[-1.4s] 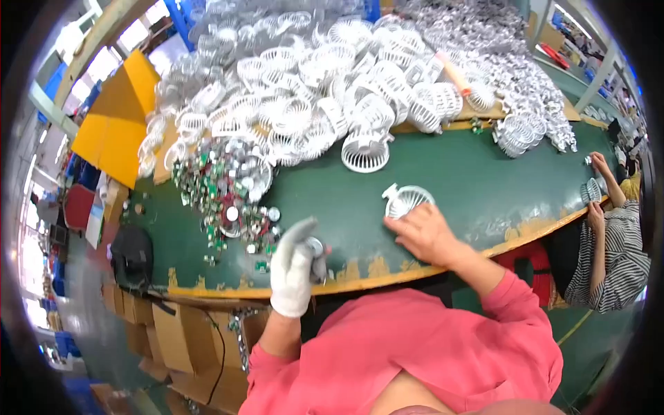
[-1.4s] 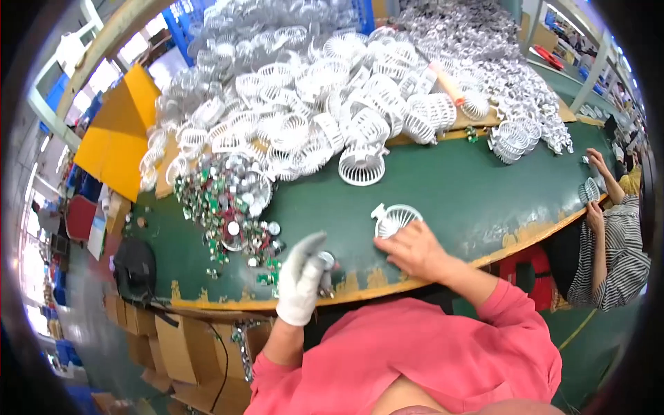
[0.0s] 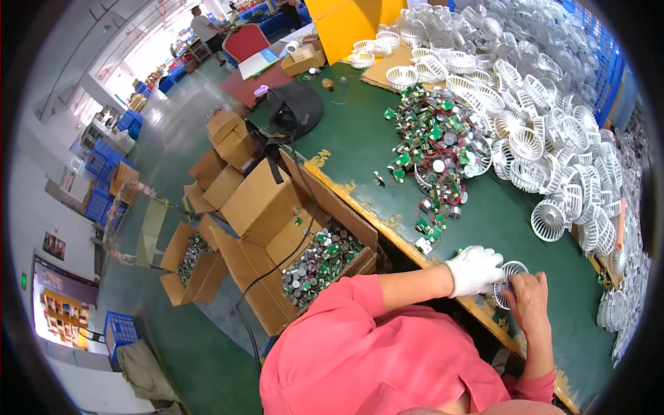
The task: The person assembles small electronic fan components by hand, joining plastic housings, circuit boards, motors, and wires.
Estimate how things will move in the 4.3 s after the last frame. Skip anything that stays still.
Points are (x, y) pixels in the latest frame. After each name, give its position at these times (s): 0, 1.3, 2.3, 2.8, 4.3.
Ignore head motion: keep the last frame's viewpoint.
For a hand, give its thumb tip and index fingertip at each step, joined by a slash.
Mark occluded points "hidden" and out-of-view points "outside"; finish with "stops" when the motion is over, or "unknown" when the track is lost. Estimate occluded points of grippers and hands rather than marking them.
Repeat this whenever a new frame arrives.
white plastic fan housing: (510, 284) (582, 291) stops
white plastic fan housing: (548, 220) (547, 212) (542, 277) (544, 272) (518, 285)
small motor with wired circuit board: hidden hidden (558, 89) (534, 190) (566, 193)
left hand: (489, 290)/(495, 277) (435, 211)/(430, 193) (558, 93)/(568, 80) (544, 185)/(543, 181) (575, 190)/(576, 183)
right hand: (504, 293)/(512, 284) (537, 237)/(539, 217) (514, 298)/(525, 283) (527, 298)/(531, 289) (516, 307)/(517, 301)

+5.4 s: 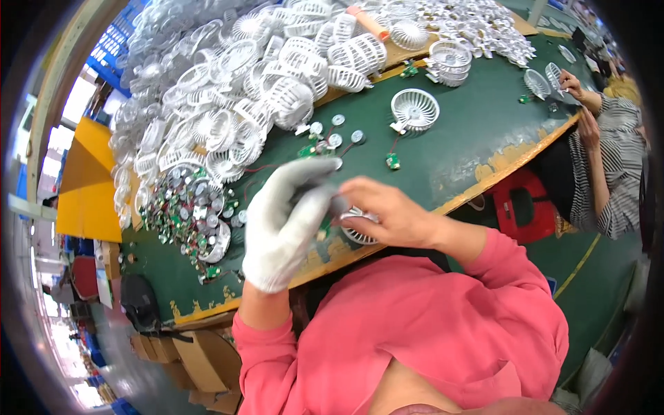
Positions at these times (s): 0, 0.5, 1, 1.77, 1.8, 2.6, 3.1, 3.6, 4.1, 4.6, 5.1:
white plastic fan housing: (361, 223) (361, 223) (361, 223) (364, 220) (364, 220) (386, 167) (442, 96) stops
white plastic fan housing: (348, 79) (348, 79) (348, 79) (348, 79) (348, 79) (348, 79) (348, 79) (340, 85) (360, 159) (357, 221) (355, 220)
small motor with wired circuit board: (336, 203) (337, 251) (348, 245) (373, 220) (373, 220) (388, 168) hidden hidden hidden hidden hidden
small motor with wired circuit board: (268, 213) (268, 213) (268, 213) (268, 213) (268, 213) (265, 215) (266, 215) (233, 243) (294, 245) (330, 246) (359, 216)
left hand: (314, 193)/(320, 167) (292, 263)/(293, 236) (338, 274)/(322, 223) (359, 247)/(352, 216) (357, 248)/(351, 220) (273, 224)/(263, 210) (272, 217)/(262, 213) (238, 242)/(225, 235) (302, 249)/(289, 232) (331, 251)/(332, 234) (359, 246)/(344, 210)
right hand: (348, 223)/(341, 204) (345, 261)/(333, 243) (348, 256)/(337, 242) (377, 228)/(371, 213) (378, 230)/(371, 215) (396, 176)/(388, 164) (444, 99)/(440, 92) (338, 101)/(338, 78) (378, 182)/(372, 175) (371, 205)/(356, 200) (366, 224)/(361, 210)

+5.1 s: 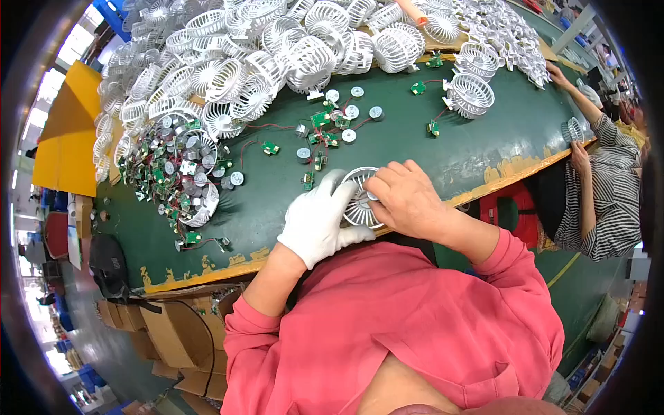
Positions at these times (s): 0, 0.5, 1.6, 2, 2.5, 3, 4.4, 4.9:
white plastic fan housing: (365, 197) (369, 202) (474, 90) (470, 83) stops
white plastic fan housing: (398, 48) (398, 48) (398, 48) (398, 48) (399, 49) (396, 86) (386, 164) (386, 164)
small motor with wired circuit board: hidden (237, 178) (249, 132) (171, 149) (229, 133) (243, 145) (266, 206) (273, 202)
left hand: (363, 226)/(354, 184) (353, 228)/(348, 214) (262, 136)/(251, 131) (184, 142)/(170, 138) (244, 140)/(228, 124) (259, 151)/(248, 141) (270, 212)/(258, 200) (307, 202)/(304, 193)
right hand: (373, 204)/(372, 188) (372, 215)/(374, 204) (449, 88)/(447, 72) (396, 65)/(407, 41) (381, 58)/(393, 40) (403, 68)/(393, 57) (325, 207)/(320, 192) (332, 208)/(325, 184)

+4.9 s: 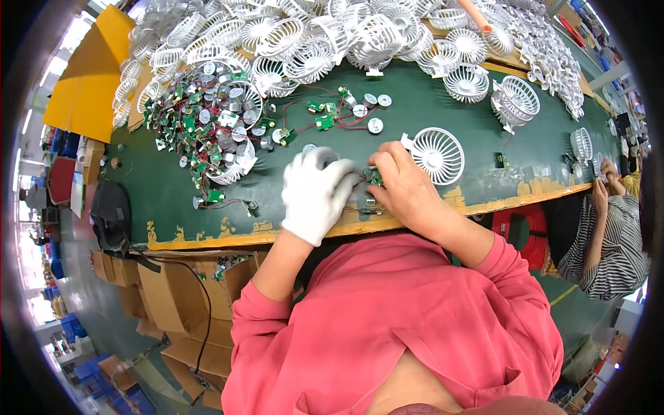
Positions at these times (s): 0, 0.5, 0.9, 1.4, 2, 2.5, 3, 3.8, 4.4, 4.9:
small motor with wired circuit board: (316, 172) (332, 168) (347, 164) (333, 166) (334, 153) (317, 147) (312, 171) (425, 261) (419, 247) (402, 240)
left hand: (351, 177)/(350, 168) (342, 170)/(344, 151) (330, 169)/(329, 148) (347, 169)/(343, 152) (314, 154)/(343, 136) (311, 152)/(329, 136) (323, 190)/(329, 156) (427, 277)/(432, 257) (420, 262)/(423, 237) (402, 256)/(400, 230)
right hand: (374, 189)/(375, 163) (383, 173)/(384, 168) (376, 156)/(368, 153) (380, 124)/(370, 129) (373, 179)/(363, 179) (387, 221)/(379, 209) (396, 174)/(385, 148) (386, 173)/(376, 141) (384, 173)/(375, 144) (398, 199)/(394, 175)

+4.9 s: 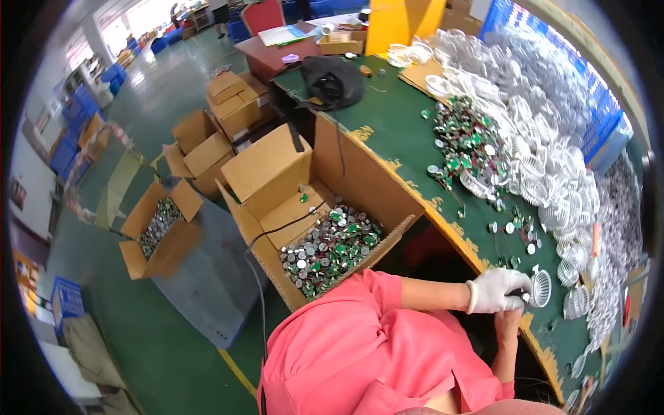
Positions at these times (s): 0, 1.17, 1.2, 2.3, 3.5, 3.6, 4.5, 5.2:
white plastic fan housing: (539, 287) (547, 289) (547, 288) (557, 302) (582, 315) stops
white plastic fan housing: (569, 272) (569, 272) (569, 272) (569, 272) (529, 286) (531, 290) (532, 288) (555, 308)
small motor with wired circuit board: (493, 227) (493, 227) (493, 227) (500, 223) (517, 184) (524, 197) (522, 292) hidden
left hand: (518, 305)/(526, 292) (512, 290)/(528, 279) (513, 290)/(528, 280) (499, 225)/(499, 216) (522, 194)/(527, 171) (531, 209)/(539, 188) (506, 292)/(517, 285) (499, 241)/(505, 222)
right hand: (501, 294)/(510, 280) (522, 296)/(530, 292) (522, 296)/(530, 292) (542, 312)/(548, 306) (520, 313)/(523, 306) (525, 312)/(527, 304) (515, 298)/(523, 296) (545, 314)/(550, 308)

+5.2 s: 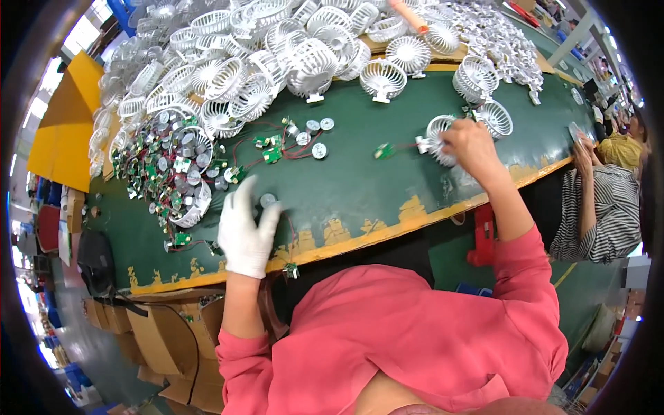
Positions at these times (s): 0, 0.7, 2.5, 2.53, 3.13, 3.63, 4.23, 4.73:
white plastic fan housing: (445, 140) (464, 119) (464, 119) (464, 119) hidden hidden hidden hidden
white plastic fan housing: (383, 79) (371, 146) (439, 145) (450, 135) (474, 115) stops
white plastic fan housing: (408, 55) (408, 55) (408, 55) (408, 55) (412, 58) (377, 113) (352, 189) (363, 200)
small motor with wired circuit board: (268, 201) (236, 229) (432, 148) (442, 139) hidden hidden hidden hidden
small motor with wired circuit board: (319, 150) (319, 150) (319, 150) (319, 150) (305, 147) (210, 149) (234, 219) (339, 219)
left hand: (278, 204)/(260, 182) (240, 225)/(238, 222) (325, 193)/(324, 169) (324, 186)/(322, 161) (308, 158)/(306, 144) (210, 166)/(206, 136) (218, 233)/(235, 201) (348, 230)/(331, 189)
right hand: (443, 150)/(441, 140) (375, 175)/(379, 165) (427, 169)/(430, 158) (441, 154)/(444, 143) (407, 62)/(426, 47) (373, 121)/(380, 86) (370, 228)/(379, 212) (353, 256)/(341, 220)

